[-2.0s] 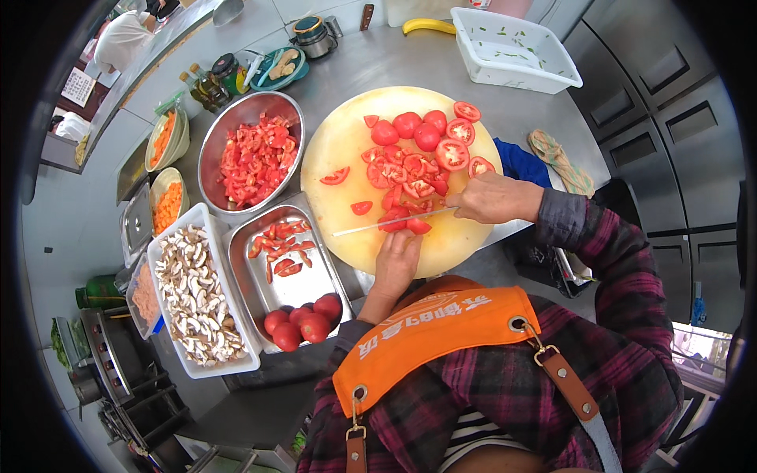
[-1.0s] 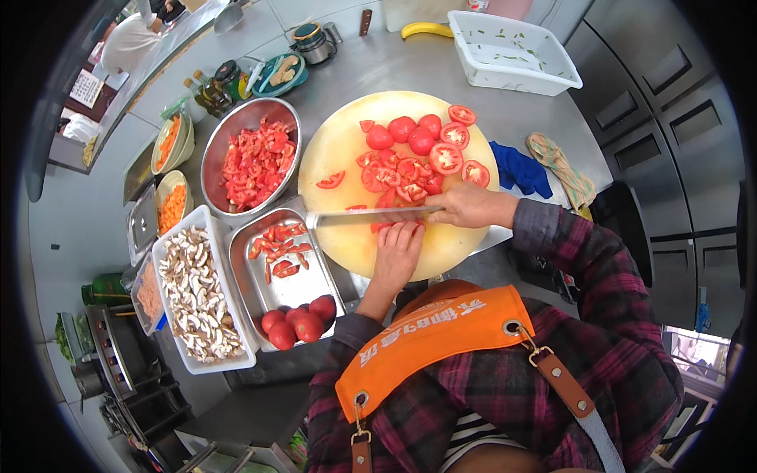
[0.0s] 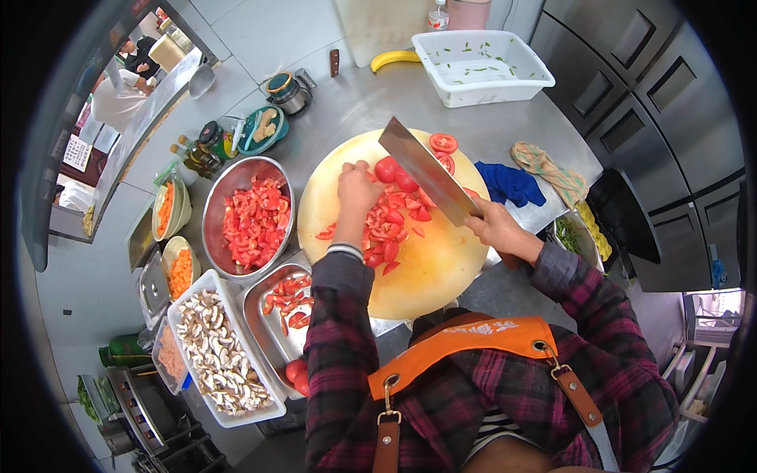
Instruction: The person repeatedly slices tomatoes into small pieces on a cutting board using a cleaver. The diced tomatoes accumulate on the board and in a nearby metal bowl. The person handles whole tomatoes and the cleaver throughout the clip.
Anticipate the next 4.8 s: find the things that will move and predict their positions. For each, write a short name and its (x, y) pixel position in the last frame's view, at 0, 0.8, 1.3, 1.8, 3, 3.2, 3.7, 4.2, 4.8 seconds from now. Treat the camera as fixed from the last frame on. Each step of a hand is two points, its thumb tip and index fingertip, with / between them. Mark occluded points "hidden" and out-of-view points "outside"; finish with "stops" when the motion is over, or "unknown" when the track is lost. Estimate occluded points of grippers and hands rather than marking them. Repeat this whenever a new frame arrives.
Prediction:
cleaver with wooden handle: (428, 173) (387, 225) (364, 251) (366, 256) (369, 247) (379, 248) (380, 203) (373, 245) (357, 238)
tomato half: (368, 177) (380, 263) (385, 264) (385, 266) (390, 262) (393, 265) (388, 261) (388, 261) hidden
thin tomato wedge: (326, 233) (326, 233) (326, 233) (326, 233) (326, 233) (326, 233) (332, 223) (357, 268) (380, 258)
left hand: (374, 181)/(361, 165) (389, 266)/(371, 253) (391, 272)/(380, 263) (382, 277)/(379, 264) (392, 269)/(385, 260) (393, 270)/(387, 262) (346, 228)/(338, 217) (366, 268)/(361, 259) (368, 257)/(367, 253)
right hand: (467, 223)/(463, 211) (434, 243)/(426, 229) (431, 256)/(425, 253) (426, 262)/(420, 252) (431, 252)/(432, 250) (430, 256)/(438, 254) (430, 241)/(432, 232) (424, 262)/(427, 254) (412, 259)/(406, 252)

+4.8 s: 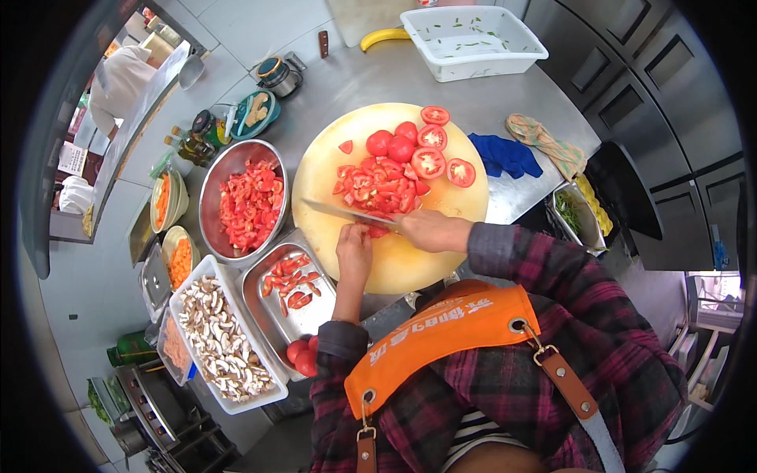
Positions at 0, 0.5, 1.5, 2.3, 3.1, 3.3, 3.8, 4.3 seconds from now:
cleaver with wooden handle: (351, 214) (397, 116) (379, 238) (370, 247) (380, 222) (385, 230) (381, 237) (361, 191)
tomato half: (400, 149) (389, 146) (387, 249) (385, 249) (391, 243) (394, 243) (395, 250) (394, 218)
left hand: (364, 234)/(363, 230) (394, 163)/(394, 148) (395, 261)/(379, 248) (391, 264)/(385, 257) (400, 253)/(383, 232) (404, 251)/(386, 238) (398, 256)/(387, 246) (381, 225)/(376, 215)
right hand: (408, 233)/(402, 226) (436, 172)/(431, 160) (449, 232)/(439, 226) (432, 245)/(429, 238) (439, 227)/(436, 218) (446, 225)/(440, 220) (437, 233)/(438, 228) (421, 210)/(420, 199)

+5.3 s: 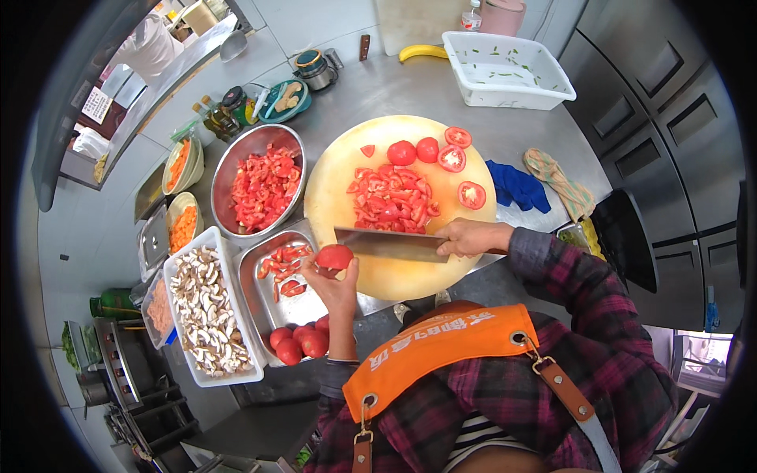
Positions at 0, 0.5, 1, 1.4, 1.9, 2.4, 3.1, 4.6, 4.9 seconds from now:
cleaver with wooden handle: (392, 245) (384, 226) (375, 243) (369, 244) (371, 248) (395, 231) (370, 235) (453, 142) (398, 215)
tomato half: (334, 257) (391, 250) (392, 250) (392, 250) (392, 249) (401, 247) (397, 249) hidden hidden
tomato half: (401, 153) (401, 153) (401, 153) (401, 153) (401, 153) (401, 153) (401, 153) (402, 148) (323, 204)
left hand: (357, 258)/(320, 248) (402, 264)/(383, 246) (399, 266)/(387, 251) (398, 267)/(387, 253) (392, 270)/(389, 257) (409, 256)/(391, 239) (400, 261)/(388, 249) (407, 157)/(399, 138) (341, 207)/(308, 197)
right hand: (442, 251)/(434, 244) (446, 236)/(440, 224) (440, 247)/(436, 243) (429, 253)/(425, 247) (423, 260)/(421, 249) (452, 241)/(448, 233) (430, 249)/(429, 245) (478, 198)/(478, 202) (443, 240)/(440, 237)

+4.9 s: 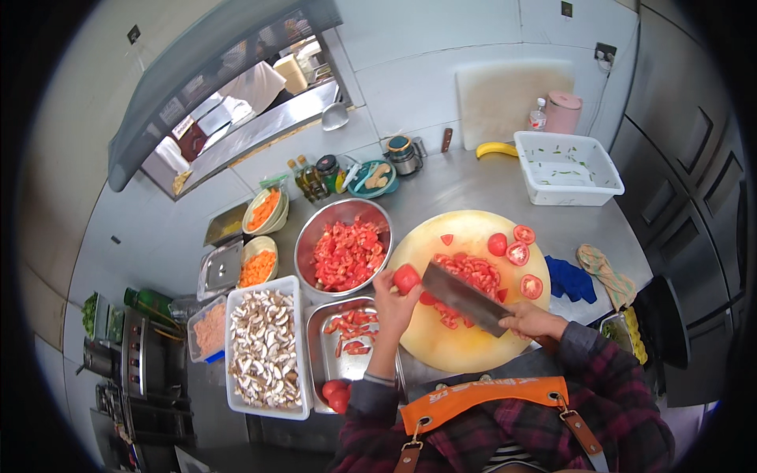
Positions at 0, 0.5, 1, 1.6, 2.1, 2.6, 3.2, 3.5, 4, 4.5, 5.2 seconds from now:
cleaver with wooden handle: (466, 298) (460, 305) (439, 318) (433, 321) (430, 320) (449, 315) (431, 317) (436, 319) (446, 321) (443, 275) (465, 282)
tomato half: (406, 279) (458, 333) (458, 332) (459, 334) (457, 335) (457, 331) (455, 335) (455, 335) (455, 336) (470, 309) hidden
left hand: (419, 284)/(391, 271) (462, 343)/(460, 324) (461, 346)/(458, 330) (456, 347)/(453, 335) (450, 349)/(450, 336) (458, 344)/(452, 328) (453, 343)/(449, 332) (450, 346)/(447, 335) (455, 344)/(450, 337) (459, 314)/(458, 308) (485, 346)/(489, 337)
right hand: (501, 324)/(498, 321) (499, 320)/(498, 312) (483, 331)/(482, 326) (484, 335)/(485, 329) (476, 336)/(477, 329) (493, 330)/(495, 327) (471, 336)/(474, 333) (482, 333)/(485, 328) (494, 331)/(499, 329) (484, 301)/(485, 297) (512, 309)/(510, 300)

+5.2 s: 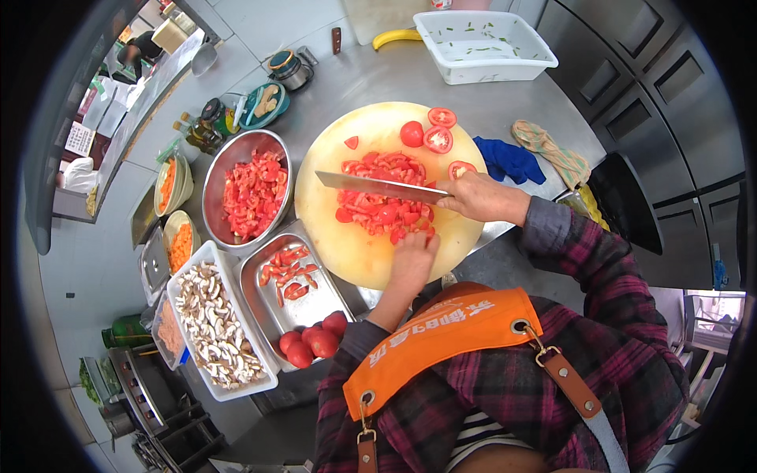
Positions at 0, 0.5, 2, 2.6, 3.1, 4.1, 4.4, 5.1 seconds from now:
cleaver with wooden handle: (381, 187) (390, 239) (432, 225) (424, 236) (391, 206) (436, 178) (425, 190) (426, 190)
pile of diced tomato: (386, 199) (386, 199) (380, 188) (380, 184) (346, 178) (383, 176) (386, 185) (383, 196)
left hand: (429, 251)/(431, 240) (408, 253)/(406, 250) (419, 234)/(400, 187) (421, 214)/(407, 187) (384, 194)/(360, 168) (381, 148)/(372, 135) (403, 166)/(394, 149) (387, 176)/(384, 167)
right hand: (445, 206)/(442, 196) (448, 241)/(445, 233) (427, 263)/(427, 258) (417, 266)/(416, 262) (391, 253)/(391, 250) (463, 230)/(467, 223) (455, 242)/(459, 235) (453, 236)/(454, 233)

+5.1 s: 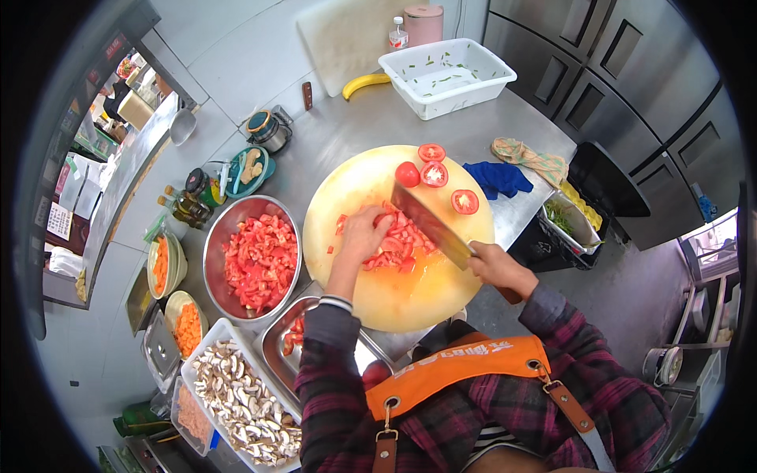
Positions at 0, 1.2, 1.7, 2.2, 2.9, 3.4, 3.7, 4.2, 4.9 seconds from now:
cleaver with wooden handle: (432, 225) (431, 232) (278, 242) (390, 256) (441, 259) (442, 258) (423, 262) (398, 250) (393, 276)
pile of diced tomato: (393, 240) (400, 207) (252, 241) (264, 253) stops
tomato half: (407, 174) (407, 174) (407, 174) (407, 174) (410, 174) (397, 209) stops
tomato half: (434, 174) (434, 174) (434, 174) (434, 174) (434, 180) (415, 201) (414, 220) stops
tomato half: (431, 153) (431, 153) (431, 153) (431, 153) (432, 154) (398, 190) (372, 196) (407, 272) (405, 270)
left hand: (390, 221)/(383, 213) (427, 214)/(404, 193) (260, 225)/(244, 224) (244, 230)/(241, 225) (436, 177)/(422, 149) (415, 214)/(414, 194) (364, 199)/(359, 193) (406, 276)/(384, 277) (410, 283)/(400, 275)
right hand: (468, 261)/(468, 258) (445, 271)/(439, 265) (304, 258)/(307, 257) (446, 272)/(447, 270) (482, 254)/(473, 252) (484, 248)/(474, 249) (467, 249)/(465, 248) (461, 235)/(451, 233) (453, 254)/(447, 254)

